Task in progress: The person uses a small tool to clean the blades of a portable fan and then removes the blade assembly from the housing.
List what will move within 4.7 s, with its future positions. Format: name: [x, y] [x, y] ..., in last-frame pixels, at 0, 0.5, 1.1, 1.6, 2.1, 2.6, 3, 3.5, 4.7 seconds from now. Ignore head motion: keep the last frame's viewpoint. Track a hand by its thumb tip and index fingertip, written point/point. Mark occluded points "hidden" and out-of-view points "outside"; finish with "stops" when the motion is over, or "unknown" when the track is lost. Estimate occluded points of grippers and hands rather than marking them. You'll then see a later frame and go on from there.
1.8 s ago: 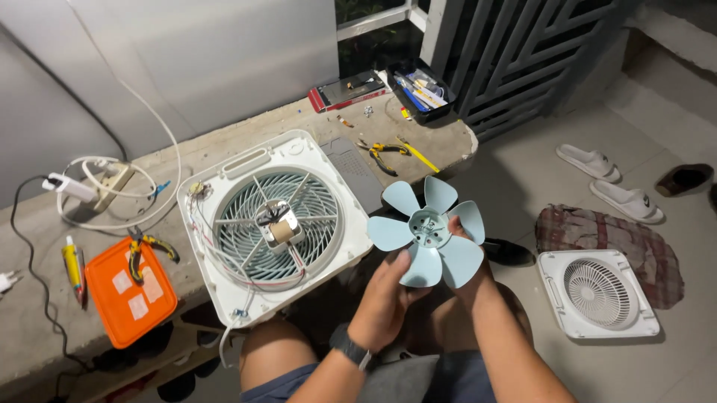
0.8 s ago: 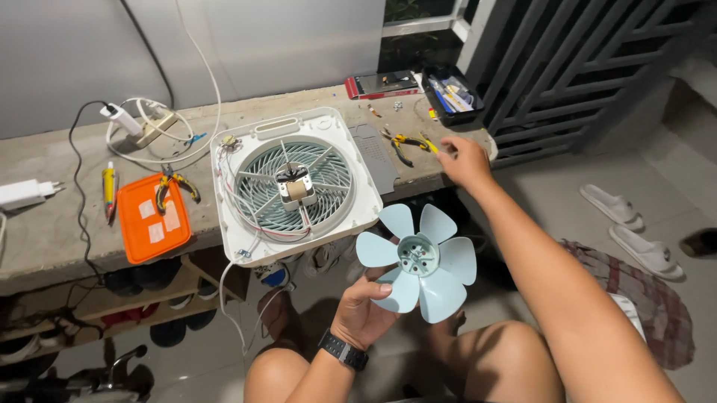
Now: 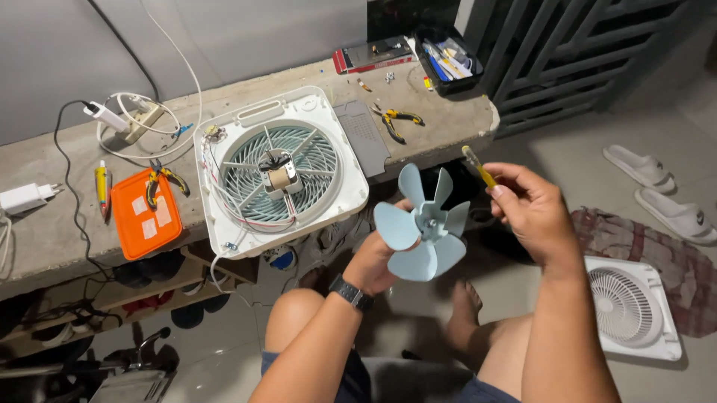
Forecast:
light blue fan blade assembly: [427, 223] [419, 194] [421, 201] [428, 214] [430, 218] [425, 203] [413, 197] [421, 198] [418, 206]
yellow toothbrush: [482, 171] [457, 193] [455, 208] [466, 192] [458, 208] [458, 196] [445, 201] [456, 193] [453, 203]
left hand: [418, 238]/[418, 203] [416, 213]/[415, 178] [419, 212]/[418, 182] [414, 217]/[426, 195] [422, 210]/[431, 205] [413, 199]/[417, 173] [402, 206]/[412, 188] [410, 205]/[421, 195] [410, 185]/[429, 197]
right hand: [497, 187]/[488, 168] [481, 206]/[470, 196] [472, 220]/[459, 216] [487, 201]/[474, 198] [478, 211]/[463, 211] [471, 212]/[462, 208] [454, 215]/[443, 211] [470, 203]/[464, 196] [469, 209]/[464, 204]

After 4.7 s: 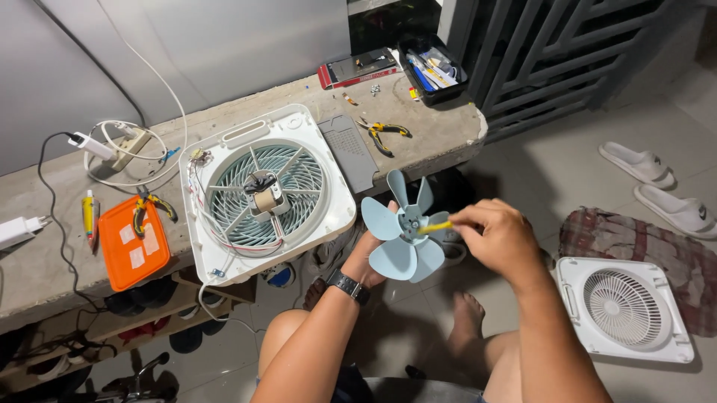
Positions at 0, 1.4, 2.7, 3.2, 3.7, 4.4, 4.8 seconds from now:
yellow toothbrush: [438, 226] [434, 219] [422, 222] [424, 247] [432, 219] [427, 228] [423, 223]
left hand: [398, 204]/[418, 214] [399, 221]/[408, 216] [385, 225]/[396, 212] [394, 212]/[411, 226] [405, 229]/[408, 213] [404, 226]/[400, 205] [406, 220]/[398, 196]
right hand: [458, 225]/[453, 221] [454, 224]/[447, 219] [441, 226]/[434, 223] [442, 255]/[437, 262] [453, 221]/[447, 222] [437, 233]/[436, 229] [433, 230]/[431, 227]

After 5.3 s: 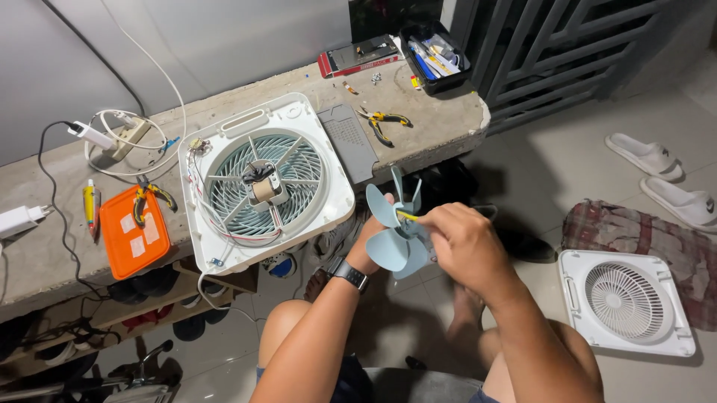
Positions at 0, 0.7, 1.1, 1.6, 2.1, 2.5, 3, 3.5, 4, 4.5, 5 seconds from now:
light blue fan blade assembly: [402, 222] [393, 212] [397, 210] [404, 220] [402, 225] [397, 205] [406, 213] [405, 210] stops
yellow toothbrush: [411, 217] [420, 222] [412, 226] [430, 219] [423, 208] [439, 193] [430, 203] [434, 211] [417, 232] [413, 224] [437, 219]
left hand: [392, 204]/[393, 203] [377, 194]/[392, 198] [383, 195]/[392, 193] [387, 200]/[402, 202] [397, 195]/[408, 216] [379, 191]/[395, 185] [388, 200]/[405, 198] [393, 198]/[409, 192] [385, 197]/[400, 189] stops
right hand: [430, 225]/[423, 228] [448, 229]/[425, 226] [423, 233]/[414, 230] [454, 223]/[447, 222] [442, 211]/[438, 214] [455, 201]/[450, 196] [451, 207]/[444, 204] [450, 222]/[444, 217] [430, 243]/[428, 250] [419, 234]/[414, 235] [449, 226]/[443, 222]

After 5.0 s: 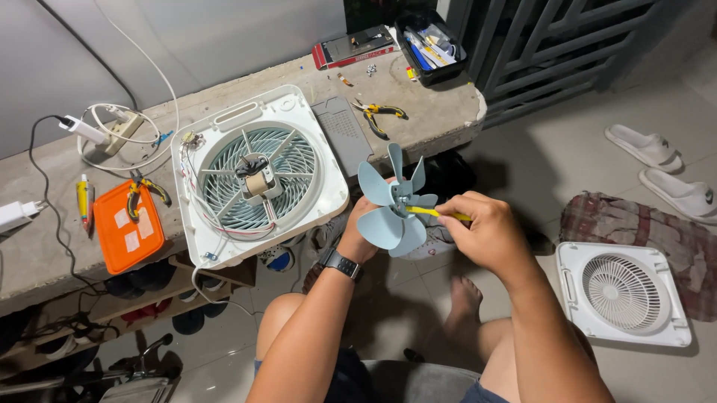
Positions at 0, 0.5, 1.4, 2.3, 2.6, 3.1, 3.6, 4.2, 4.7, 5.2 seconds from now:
light blue fan blade assembly: [399, 199] [390, 205] [397, 199] [399, 204] [409, 216] [409, 218] [403, 211] [409, 212] [405, 208] [410, 226]
yellow toothbrush: [431, 213] [483, 176] [417, 223] [452, 203] [423, 207] [453, 184] [409, 202] [404, 195] [411, 194] [478, 172]
left hand: [383, 186]/[399, 178] [389, 194]/[403, 181] [386, 196]/[393, 178] [387, 200]/[397, 183] [395, 212]/[404, 205] [401, 202]/[416, 201] [394, 193]/[412, 193] [393, 206]/[405, 206] [396, 191]/[411, 191] [401, 216]/[408, 203]
right hand: [444, 219]/[438, 215] [491, 180]/[491, 173] [431, 232]/[426, 230] [474, 207]/[464, 201] [450, 210]/[435, 207] [475, 191]/[466, 187] [425, 207]/[417, 201] [423, 208]/[416, 203] [433, 203]/[426, 200] [508, 169]/[501, 167]

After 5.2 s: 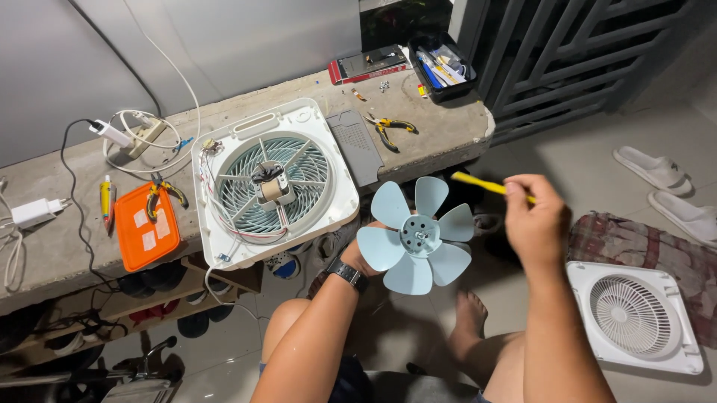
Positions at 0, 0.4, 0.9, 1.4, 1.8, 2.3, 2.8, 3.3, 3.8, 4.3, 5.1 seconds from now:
light blue fan blade assembly: [419, 235] [418, 239] [417, 239] [403, 226] [399, 226] [406, 215] [405, 214] [404, 212] [398, 208] stops
yellow toothbrush: [487, 185] [501, 181] [479, 191] [477, 208] [484, 201] [474, 202] [462, 209] [456, 235] [450, 253] [463, 237] [473, 221]
left hand: [410, 225]/[418, 212] [418, 237]/[433, 223] [410, 228]/[423, 217] [397, 214]/[409, 206] [387, 207]/[399, 200] [393, 199]/[406, 193] [395, 199]/[410, 193] [395, 199]/[410, 192] [392, 196]/[405, 189] stops
right hand: [516, 183]/[509, 180] [520, 182]/[518, 179] [498, 191]/[498, 190] [493, 204]/[492, 201] [505, 198]/[502, 193] [493, 208]/[490, 195] [480, 214]/[477, 207] [467, 237]/[460, 233] [468, 252]/[457, 250] [482, 236]/[473, 231] [491, 224]/[485, 216]

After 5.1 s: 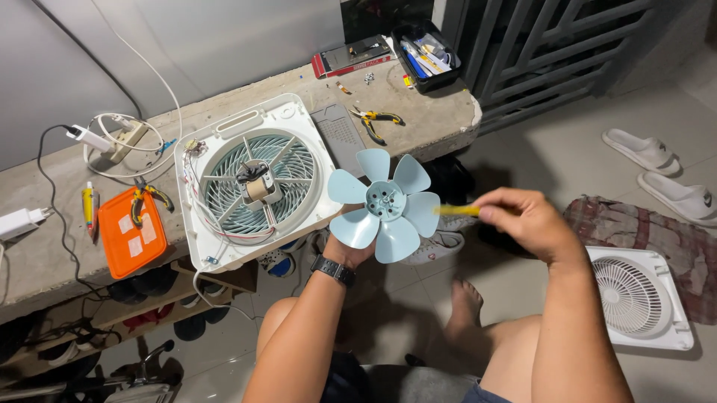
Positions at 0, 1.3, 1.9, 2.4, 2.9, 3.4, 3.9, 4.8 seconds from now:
yellow toothbrush: [462, 210] [463, 201] [437, 222] [453, 194] [446, 235] [445, 250] [462, 233] [436, 224]
right hand: [479, 212]/[473, 205] [480, 202]/[477, 195] [456, 223]/[448, 222] [469, 200]/[464, 193] [463, 233]/[455, 230] [464, 246]/[456, 243] [482, 229]/[472, 228] [454, 227]/[444, 223]

